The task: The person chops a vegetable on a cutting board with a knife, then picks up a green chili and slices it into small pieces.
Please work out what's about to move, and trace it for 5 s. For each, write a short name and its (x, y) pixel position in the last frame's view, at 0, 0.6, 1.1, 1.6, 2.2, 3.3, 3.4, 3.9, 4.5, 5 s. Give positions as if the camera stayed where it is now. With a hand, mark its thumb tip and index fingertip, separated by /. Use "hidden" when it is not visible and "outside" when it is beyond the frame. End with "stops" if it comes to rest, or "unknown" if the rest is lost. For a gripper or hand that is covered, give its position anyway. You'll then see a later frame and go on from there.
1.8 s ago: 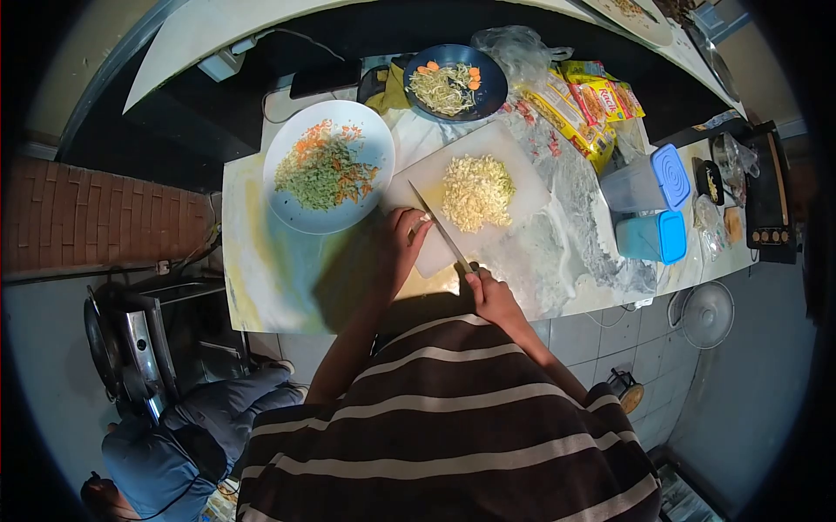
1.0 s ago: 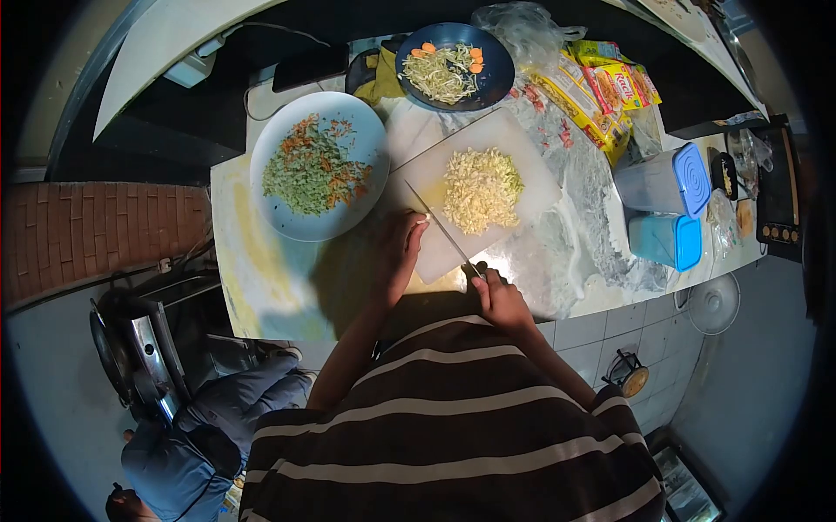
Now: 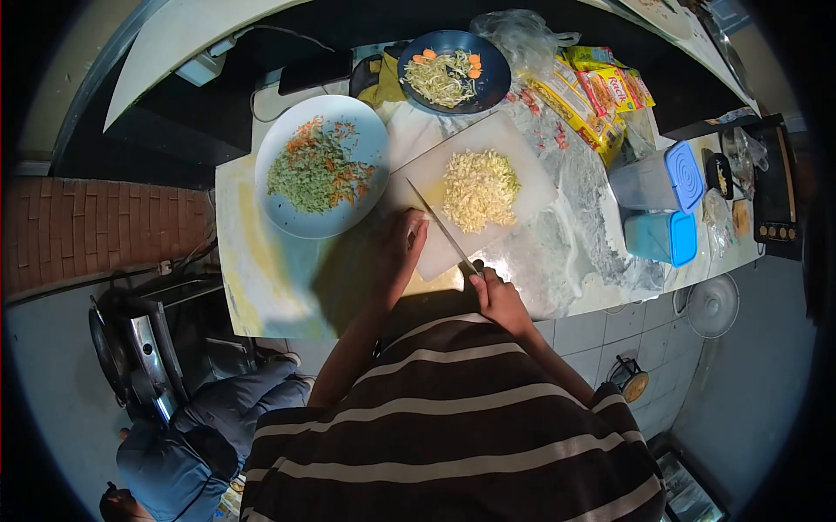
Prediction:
right hand: (472, 275)/(479, 267) (471, 279)/(479, 273) (470, 278)/(478, 273) (476, 271)/(483, 269) (471, 276)/(479, 276) (480, 269)/(487, 271) (479, 271)/(486, 274) (473, 278)/(481, 278) (475, 273)/(488, 273) (487, 279)/(491, 286)

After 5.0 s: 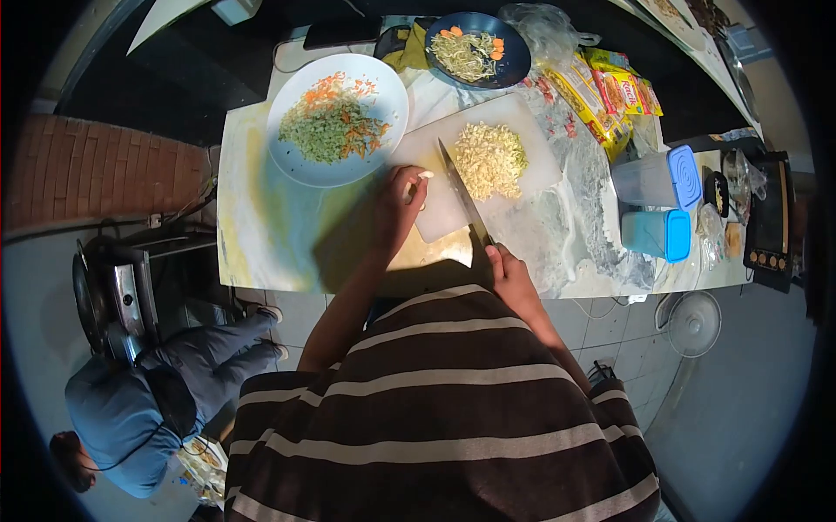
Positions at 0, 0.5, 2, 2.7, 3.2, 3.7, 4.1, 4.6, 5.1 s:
kitchen knife: (466, 198) (459, 206) (501, 216) (508, 210) (490, 211) (471, 219) (478, 211) stops
small pale vegetable piece: (426, 174) (386, 203) (432, 212) (430, 202) (428, 196) (418, 200) (440, 201) stops
left hand: (423, 181)/(421, 170) (387, 206)/(381, 201) (430, 221)/(432, 205) (454, 210)/(459, 179) (430, 199)/(423, 187) (420, 199)/(413, 196) (440, 206)/(439, 195) (435, 206)/(436, 200) (433, 206)/(438, 199)
right hand: (488, 245)/(491, 254) (487, 246)/(494, 249) (535, 237)/(540, 230) (542, 236)/(548, 223) (524, 245)/(524, 250) (509, 244)/(506, 246) (512, 242)/(509, 245) (513, 245)/(516, 253) (506, 244)/(512, 245)

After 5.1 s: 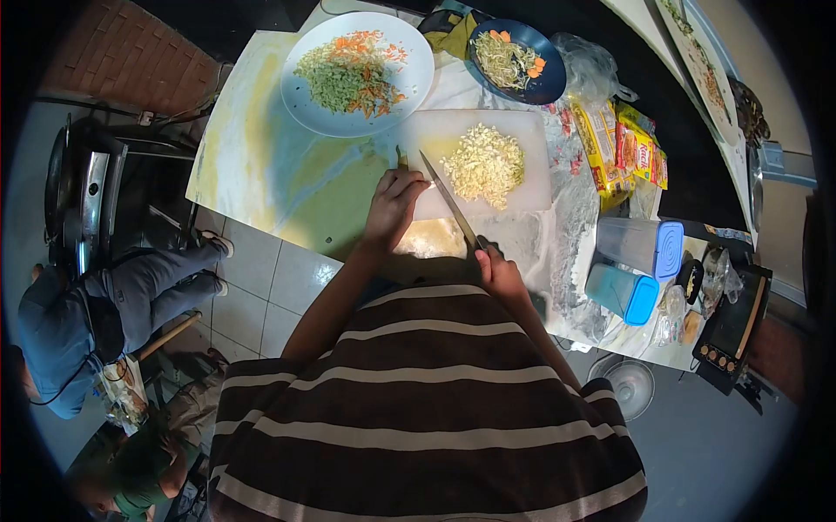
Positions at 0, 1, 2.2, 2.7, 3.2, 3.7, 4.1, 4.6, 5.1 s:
kitchen knife: (453, 207) (448, 202) (447, 203) (447, 204) (444, 204) (451, 204) (467, 203) (477, 201) (462, 210)
small pale vegetable piece: (428, 184) (431, 186) (431, 189) (430, 191) (429, 189) (427, 186) (431, 187) (450, 194) (418, 201)
left hand: (418, 188)/(426, 183) (412, 193)/(426, 184) (424, 195)/(431, 184) (428, 192)/(424, 184) (427, 195)/(425, 189) (428, 194)/(426, 180) (437, 192)/(434, 174) (447, 200)/(448, 187) (412, 208)/(409, 199)
right hand: (476, 250)/(481, 253) (473, 243)/(480, 242) (476, 244)/(480, 248) (472, 246)/(477, 249) (467, 244)/(469, 240) (474, 244)/(482, 244) (488, 244)/(483, 257) (495, 241)/(487, 268) (487, 244)/(484, 269)

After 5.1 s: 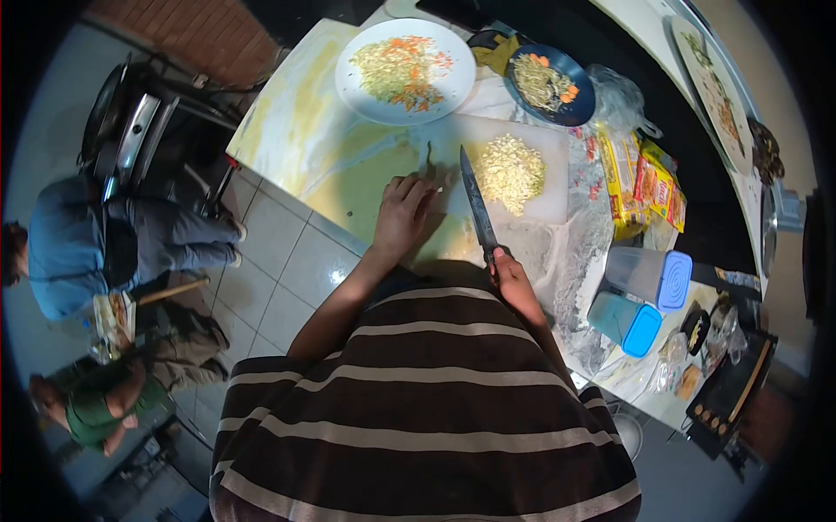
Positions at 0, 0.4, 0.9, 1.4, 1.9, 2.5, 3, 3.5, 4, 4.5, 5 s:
small pale vegetable piece: (439, 189) (427, 212) (440, 194) (447, 190) (458, 189) stops
left hand: (433, 195)/(432, 185) (422, 213)/(419, 207) (434, 196)/(431, 189) (442, 192)/(444, 186) (451, 191)/(455, 186) stops
right hand: (498, 246)/(491, 271) (502, 249)/(498, 273) (495, 251)/(490, 259) (494, 252)/(490, 259) (489, 262)/(490, 271) (491, 256)/(498, 262) (484, 259)/(491, 266) (486, 252)/(493, 259) stops

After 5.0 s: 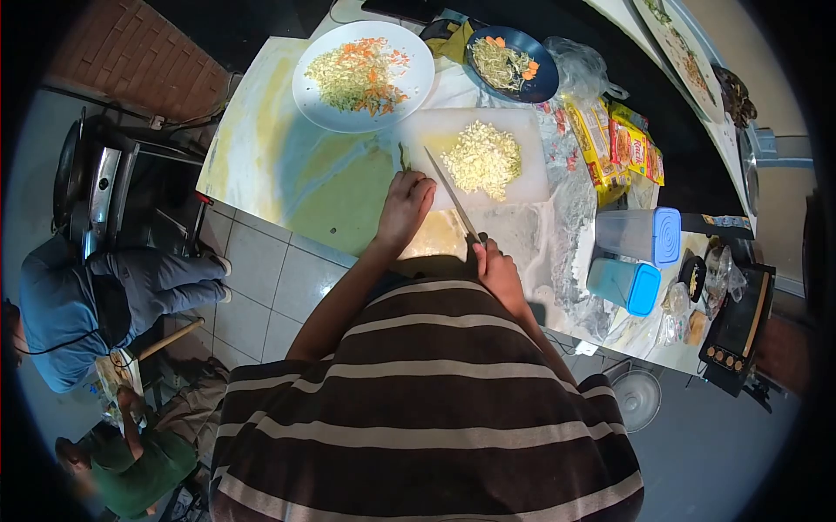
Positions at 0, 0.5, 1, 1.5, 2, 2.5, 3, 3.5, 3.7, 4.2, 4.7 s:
kitchen knife: (455, 201) (457, 205) (458, 199) (449, 201) (454, 205) (450, 204) (462, 198) (460, 203) (467, 211) (471, 218) (474, 205)
left hand: (432, 188)/(432, 182) (435, 184)/(430, 173) (435, 184)/(430, 172) (434, 184)/(428, 172) (433, 182)/(427, 167) (434, 182)/(427, 169) (433, 177)/(433, 167) (386, 191)/(403, 208) (405, 290)/(420, 295) (422, 265)/(418, 261) (428, 185)/(418, 177)
right hand: (478, 242)/(485, 248) (477, 247)/(481, 254) (478, 241)/(485, 247) (470, 241)/(478, 245) (474, 243)/(474, 247) (470, 242)/(472, 249) (483, 242)/(485, 248) (484, 243)/(486, 245) (493, 248)/(493, 252) (498, 249)/(496, 262) (497, 238)/(497, 250)

